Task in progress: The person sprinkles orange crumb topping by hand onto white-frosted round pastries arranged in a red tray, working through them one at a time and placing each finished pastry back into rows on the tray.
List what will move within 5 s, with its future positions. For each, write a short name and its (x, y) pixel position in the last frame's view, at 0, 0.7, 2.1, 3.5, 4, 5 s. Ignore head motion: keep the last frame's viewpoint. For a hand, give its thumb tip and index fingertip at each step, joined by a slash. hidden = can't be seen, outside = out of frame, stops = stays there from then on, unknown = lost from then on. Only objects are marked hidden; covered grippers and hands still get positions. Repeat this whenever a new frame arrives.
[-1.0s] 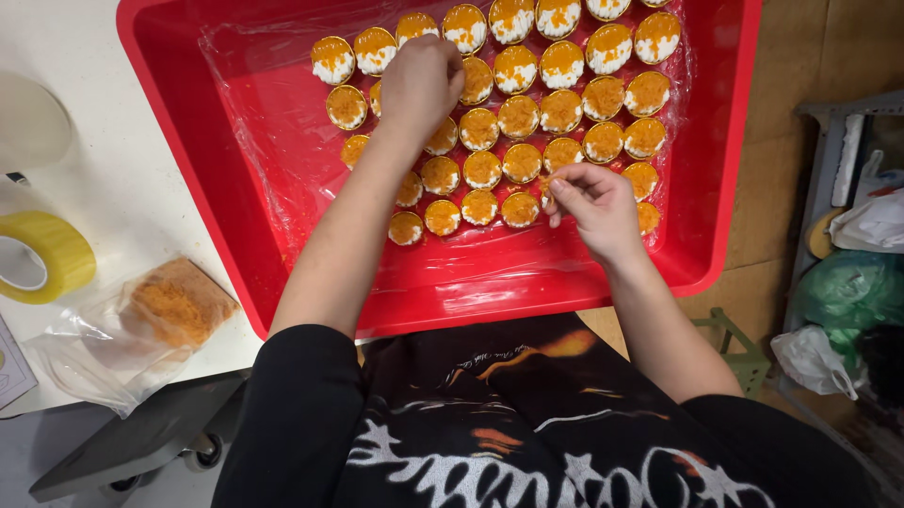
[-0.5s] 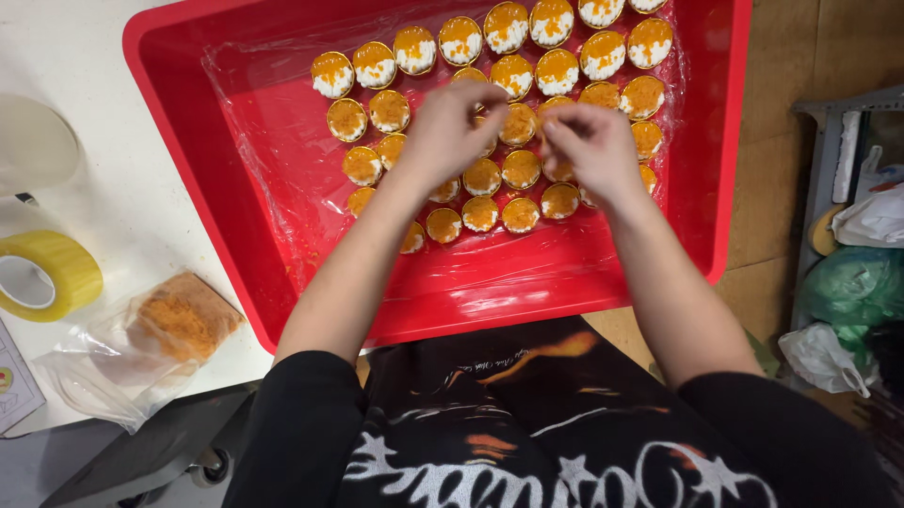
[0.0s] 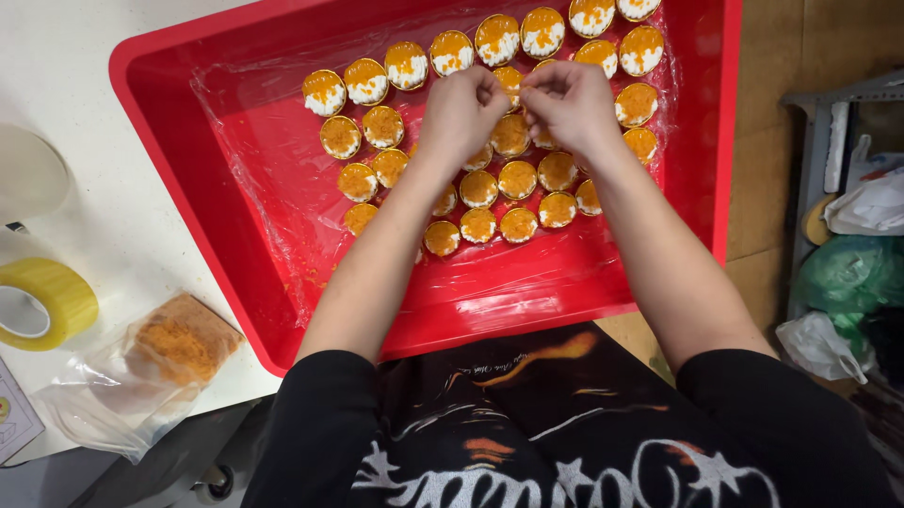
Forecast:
left hand: (503, 97)/(495, 96) (508, 94)/(502, 88) (490, 88)/(486, 85) (490, 96)/(497, 80) (492, 155)/(489, 144) (352, 259)/(348, 251)
right hand: (523, 91)/(524, 88) (520, 84)/(518, 73) (521, 93)/(522, 78) (528, 91)/(520, 82) (575, 140)/(579, 138) (433, 272)/(434, 258)

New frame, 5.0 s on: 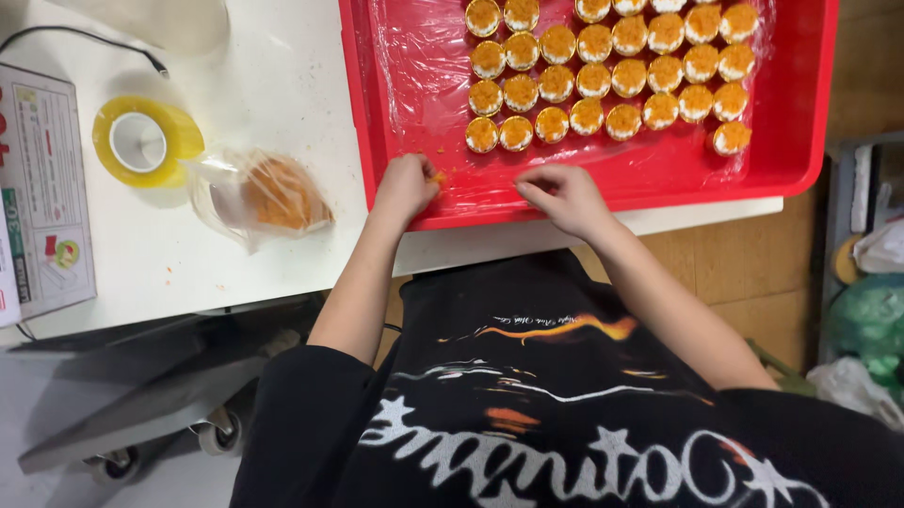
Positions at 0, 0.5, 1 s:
clump of orange crumb topping: (438, 179) (466, 177) (484, 159)
left hand: (432, 184)/(429, 177) (453, 183)/(452, 175) (476, 170)/(479, 164)
right hand: (520, 188)/(518, 181) (476, 163)/(473, 162) (492, 159)/(484, 156)

